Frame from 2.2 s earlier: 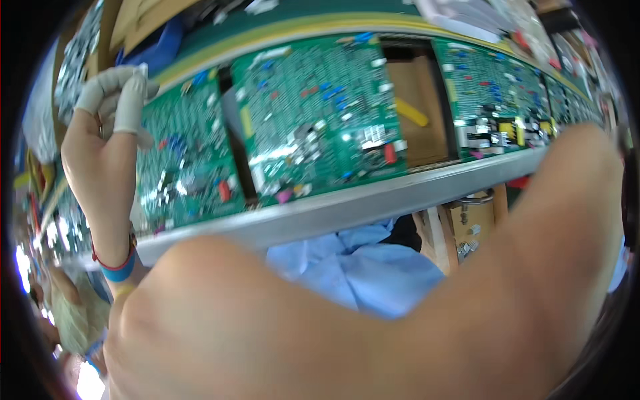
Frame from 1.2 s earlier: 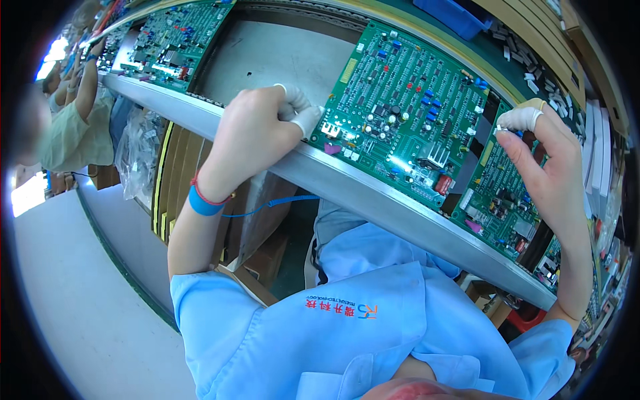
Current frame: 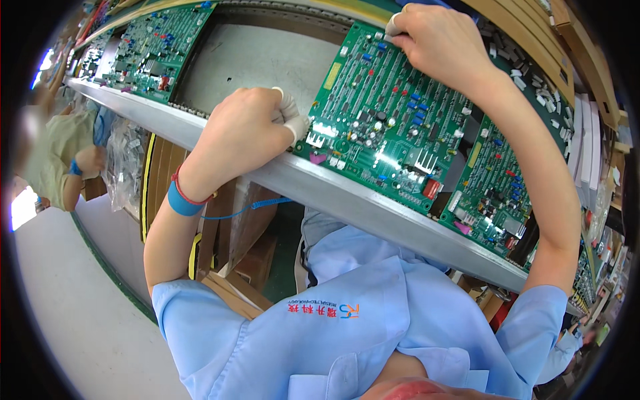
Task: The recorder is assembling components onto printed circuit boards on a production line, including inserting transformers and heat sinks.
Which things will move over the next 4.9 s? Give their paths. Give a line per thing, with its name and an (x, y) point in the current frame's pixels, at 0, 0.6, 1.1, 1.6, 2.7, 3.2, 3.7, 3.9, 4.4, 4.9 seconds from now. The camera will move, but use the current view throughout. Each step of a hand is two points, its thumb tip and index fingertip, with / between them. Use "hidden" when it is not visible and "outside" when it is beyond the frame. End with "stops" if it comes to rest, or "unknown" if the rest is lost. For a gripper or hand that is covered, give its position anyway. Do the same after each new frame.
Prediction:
long white connector: (386, 37) (410, 49) stops
small aluminium heat sink: hidden hidden hidden hidden outside (477, 67) (503, 122) (507, 140) (505, 147) (491, 158)
left hand: (293, 125)/(278, 127) (298, 119)/(284, 118) outside outside outside (446, 57)/(457, 29) (472, 109)/(488, 86) (477, 125)/(493, 105) (471, 134)/(490, 115) (450, 144)/(478, 129)
right hand: (398, 36)/(397, 32) (431, 39)/(428, 32) (576, 129)/(576, 115) (597, 181)/(602, 168) (587, 188)/(591, 177) (591, 188)/(595, 175) (594, 190)/(598, 176) (602, 192)/(605, 183) (488, 221)/(498, 202) (486, 216)/(495, 201)

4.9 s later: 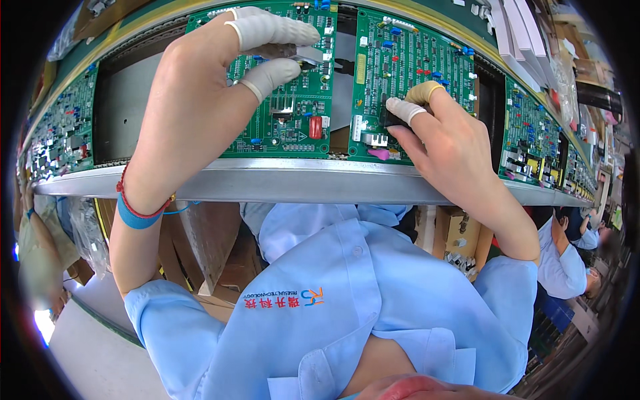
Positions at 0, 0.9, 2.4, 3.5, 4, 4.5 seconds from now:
small aluminium heat sink: (308, 56) hidden (394, 138) stops
black block component: (391, 114) (416, 130) stops
black block component: hidden (461, 82) (346, 57) (217, 116) stops
small aluminium heat sink: hidden hidden hidden (134, 91) (165, 94) (193, 118)
left hand: (277, 72)/(301, 37) (356, 121)/(404, 99) unknown
right hand: (399, 131)/(400, 108) (455, 98)/(465, 65) (359, 74)/(329, 36) (223, 114)/(198, 88) (357, 74)/(327, 25) (430, 75)/(420, 30)

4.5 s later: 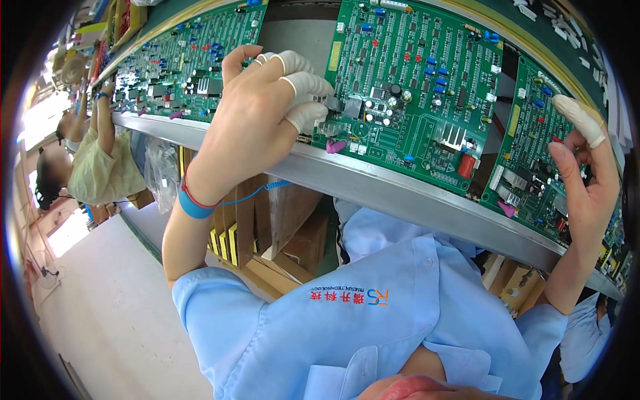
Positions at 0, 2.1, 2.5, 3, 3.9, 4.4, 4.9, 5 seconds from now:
small aluminium heat sink: (330, 104) hidden hidden hidden hidden hidden (424, 146) (424, 146)
left hand: (311, 107)/(319, 95) (309, 45)/(329, 21) (330, 29)/(332, 6) (328, 20)/outside unknown

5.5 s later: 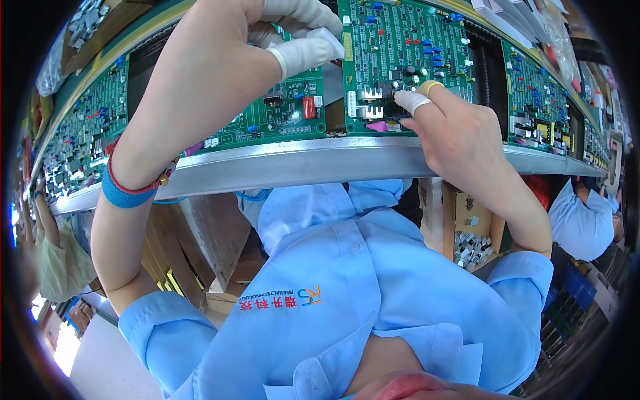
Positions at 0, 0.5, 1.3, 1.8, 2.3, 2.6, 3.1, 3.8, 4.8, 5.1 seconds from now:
dark blue capacitor: (397, 112) (394, 114) hidden hidden hidden hidden (412, 103) stops
dark blue capacitor: hidden hidden hidden hidden hidden hidden (488, 137) (229, 120) (219, 119) hidden
white ceramic resistor: (328, 43) (360, 75) hidden hidden hidden hidden (423, 122) stops
white ceramic resistor: hidden hidden hidden hidden hidden hidden hidden (148, 130) (165, 131) (184, 131)
left hand: (321, 51)/(324, 25) (347, 93)/(352, 59) (411, 117)/(409, 103) (413, 126)/(414, 116) (388, 108)/(377, 94) (409, 124)/(402, 109) (438, 99)/(412, 91) (141, 135)/(162, 123) (172, 134)/(169, 120) (225, 144)/(227, 131)
right hand: (414, 123)/(405, 97) (406, 125)/(409, 111) (503, 148)/(496, 101) (497, 127)/(495, 85) (501, 119)/(495, 83) (505, 140)/(499, 104) (482, 147)/(480, 111) (239, 123)/(237, 112) (241, 119)/(241, 109) (309, 94)/(284, 63)

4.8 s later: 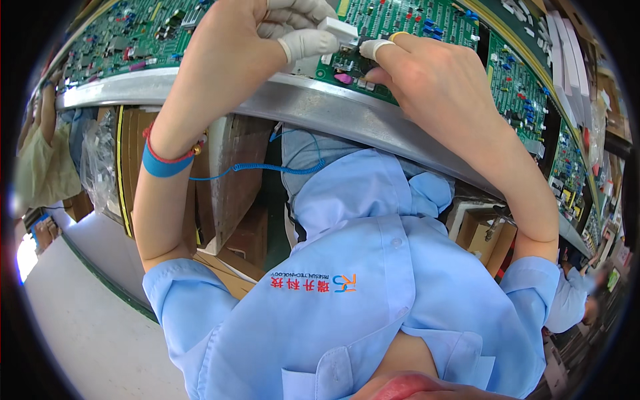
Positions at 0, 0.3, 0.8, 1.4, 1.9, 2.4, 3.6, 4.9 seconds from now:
dark blue capacitor: (368, 60) hidden hidden hidden hidden hidden (404, 73) (404, 73)
white ceramic resistor: (340, 30) (360, 45) (388, 70) (415, 98) stops
finned aluminium heat sink: hidden hidden hidden hidden hidden (551, 221) (521, 153) hidden
left hand: (327, 40)/(320, 28) (382, 83)/(390, 73) (376, 86)/(381, 74) (361, 33)/(383, 7) (412, 46)/(439, 34) (401, 56)/(429, 42) (337, 33)/(358, 10) (144, 210)/(138, 220)
right hand: (390, 71)/(394, 64) (461, 86)/(454, 53) (489, 121)/(488, 93) (541, 255)/(543, 251) (473, 248)/(475, 252) (550, 230)/(563, 212) (522, 163)/(531, 150) (556, 140)/(559, 122)

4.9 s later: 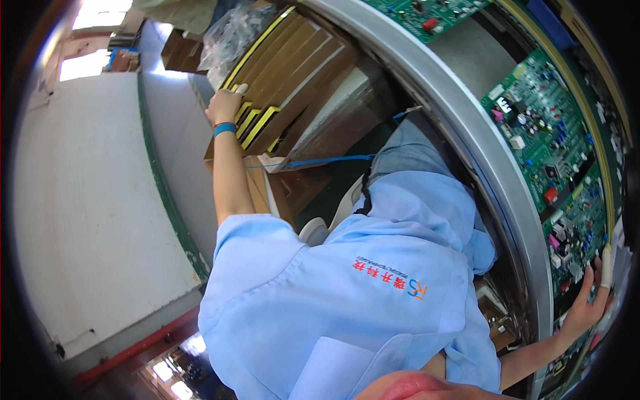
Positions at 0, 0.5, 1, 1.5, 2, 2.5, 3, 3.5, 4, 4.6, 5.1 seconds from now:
yellow and black transformer: hidden hidden hidden (596, 251) (582, 279) (579, 275) (577, 267) (574, 270) (573, 274) stops
finned aluminium heat sink: hidden hidden hidden hidden (454, 347) (456, 344) (463, 342) (466, 335) (463, 335) (509, 321) (594, 272)
left hand: (242, 90)/(230, 94) (300, 45)/(301, 37) (246, 11)/(246, 10) (595, 258)/(605, 189) (575, 269)/(608, 284) (573, 267)/(599, 275) (569, 262)/(590, 264) (571, 271)/(585, 270) (574, 272)/(573, 272) (246, 56)/(244, 49) (230, 88)/(221, 89)
right hand: (593, 272)/(603, 258) (530, 368)/(539, 369) (443, 353)/(442, 356) (443, 347)/(443, 349) (452, 348)/(457, 348) (457, 341)/(458, 347) (465, 336)/(465, 344) (464, 332)/(469, 338) (465, 331)/(469, 335) (498, 377)/(506, 380) (586, 281)/(608, 271)

